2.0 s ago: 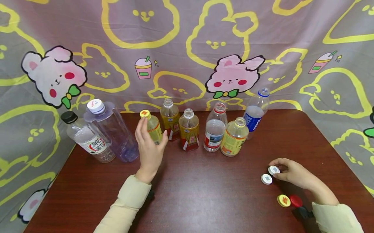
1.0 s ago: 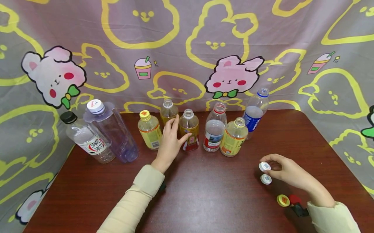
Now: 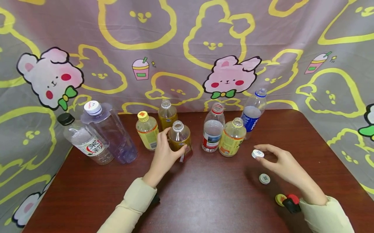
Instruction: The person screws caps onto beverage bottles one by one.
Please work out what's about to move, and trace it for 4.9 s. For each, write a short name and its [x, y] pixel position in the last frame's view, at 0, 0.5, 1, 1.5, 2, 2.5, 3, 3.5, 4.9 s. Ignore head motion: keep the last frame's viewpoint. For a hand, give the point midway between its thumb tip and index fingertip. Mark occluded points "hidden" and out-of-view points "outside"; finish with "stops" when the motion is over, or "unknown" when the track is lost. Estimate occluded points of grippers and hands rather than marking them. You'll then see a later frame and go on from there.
iced tea bottle with gold and red label: [181, 141] [184, 156] [191, 162] stops
white bottle cap with QR code: [258, 154] [238, 144] [208, 144] [192, 142] [190, 143] stops
left hand: [178, 137] [180, 150] [189, 157] stops
right hand: [255, 154] [235, 145] [206, 144] [190, 142] [187, 144] stops

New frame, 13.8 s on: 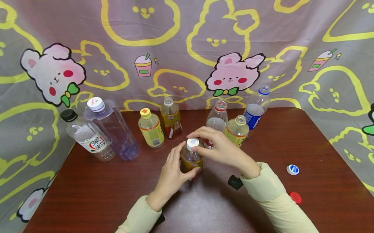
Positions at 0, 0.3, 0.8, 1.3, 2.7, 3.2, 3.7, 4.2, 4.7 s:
iced tea bottle with gold and red label: [192, 161] [192, 161] [191, 161] [192, 161] [188, 162] [159, 159] [144, 158] [137, 156] [134, 154]
white bottle cap with QR code: [193, 143] [193, 142] [193, 143] [193, 142] [186, 143] [153, 141] [134, 141] [127, 138] [122, 136]
left hand: [192, 156] [192, 156] [192, 156] [192, 156] [186, 155] [154, 155] [137, 155] [130, 153] [125, 152]
right hand: [190, 144] [190, 144] [189, 143] [191, 144] [192, 141] [228, 139] [254, 154] [261, 172] [262, 179]

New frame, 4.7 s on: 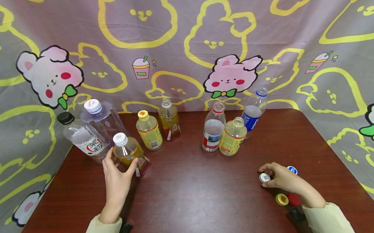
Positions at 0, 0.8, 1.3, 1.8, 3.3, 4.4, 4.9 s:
iced tea bottle with gold and red label: [169, 120] [169, 120] [169, 120] [171, 119] [178, 121] [199, 159] [198, 160]
white bottle cap with QR code: [265, 177] [265, 177] [261, 174] [257, 172] [250, 170] [220, 140] [201, 142]
left hand: [123, 155] [124, 160] [163, 135] [166, 113] [176, 116] [198, 152] [199, 155]
right hand: [260, 180] [262, 180] [259, 176] [254, 174] [246, 171] [217, 141] [199, 142]

